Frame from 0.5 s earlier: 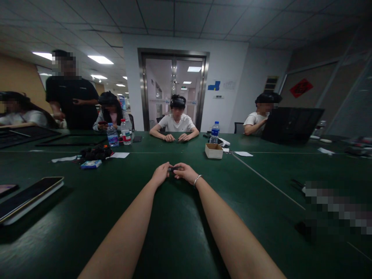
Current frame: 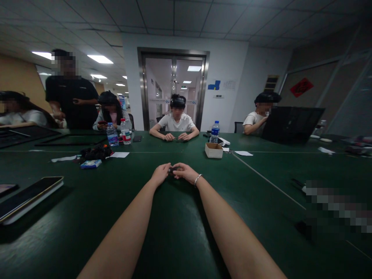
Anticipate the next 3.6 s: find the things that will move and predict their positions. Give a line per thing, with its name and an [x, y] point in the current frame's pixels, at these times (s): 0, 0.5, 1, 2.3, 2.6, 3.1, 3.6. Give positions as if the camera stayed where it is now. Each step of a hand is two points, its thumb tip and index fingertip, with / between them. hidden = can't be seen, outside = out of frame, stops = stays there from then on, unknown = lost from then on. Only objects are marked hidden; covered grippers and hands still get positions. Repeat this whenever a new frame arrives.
left hand: [170, 164]/[173, 168] [171, 164]/[173, 168] [173, 165]/[172, 167] [171, 163]/[171, 166] [174, 166]/[174, 161] [172, 162]/[172, 159] [142, 169]/[140, 165]

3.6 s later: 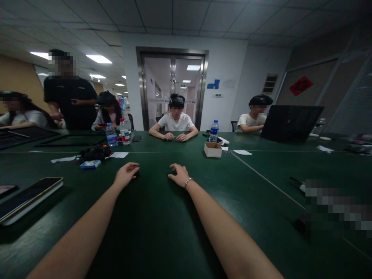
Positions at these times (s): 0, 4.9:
left hand: [140, 169]/[139, 165] [181, 166]/[181, 161]

